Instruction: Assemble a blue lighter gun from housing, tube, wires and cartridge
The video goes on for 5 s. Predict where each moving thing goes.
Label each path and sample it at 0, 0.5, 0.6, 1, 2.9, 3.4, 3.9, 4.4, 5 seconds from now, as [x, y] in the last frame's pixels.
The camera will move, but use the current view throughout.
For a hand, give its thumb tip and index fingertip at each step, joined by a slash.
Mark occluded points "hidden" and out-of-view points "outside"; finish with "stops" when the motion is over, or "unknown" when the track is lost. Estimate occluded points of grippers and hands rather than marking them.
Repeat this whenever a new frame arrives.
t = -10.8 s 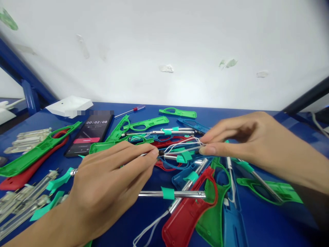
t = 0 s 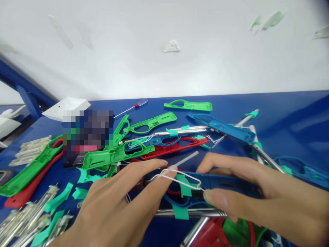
white wire and igniter assembly with tube: [172, 178] [174, 180] [174, 180] [176, 185] [172, 199] [171, 193] [170, 186] [170, 179] [169, 180]
blue lighter housing half: [208, 187] [208, 190] [208, 190] [211, 190] [211, 181] [207, 175] [202, 167] [198, 166] [196, 168]
right hand: [207, 198]/[195, 168] [210, 194]/[196, 181] [210, 191]/[194, 179] [213, 192]/[195, 186] [210, 205]/[198, 181] unknown

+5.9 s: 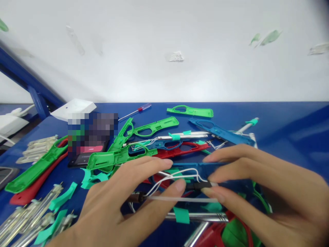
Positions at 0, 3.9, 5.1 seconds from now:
blue lighter housing half: [198, 172] [195, 177] [190, 179]
right hand: [204, 185]/[215, 189] [203, 189]/[208, 184] [202, 181]/[194, 189]

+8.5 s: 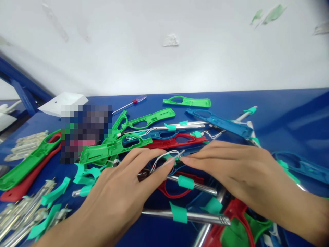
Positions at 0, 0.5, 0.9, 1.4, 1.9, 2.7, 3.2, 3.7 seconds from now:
white wire and igniter assembly with tube: [164, 160] [165, 155] [167, 150] [150, 133] [168, 153] [173, 171] [173, 167] [173, 165]
blue lighter housing half: [185, 165] [187, 158] [182, 145] [161, 116] [190, 131] [203, 163] [203, 160] [197, 153]
red lighter housing half: [224, 226] [224, 226] [199, 204] [176, 185] [200, 139] stops
metal tube with green tape: [179, 215] [179, 215] [174, 182] [170, 152] [169, 147] [167, 138] stops
green lighter housing half: [241, 232] [241, 232] [230, 189] [220, 148] [214, 130] stops
metal tube with green tape and white wires: [210, 218] [210, 218] [194, 190] [180, 166] [183, 155] [190, 134] stops
left hand: [131, 182]/[172, 164] [127, 178]/[171, 159] [134, 168]/[168, 152] [98, 150]/[146, 129] [130, 155]/[170, 146] [157, 192]/[174, 168] [154, 190]/[172, 167] unknown
right hand: [209, 160]/[177, 164] [198, 157]/[178, 151] unknown

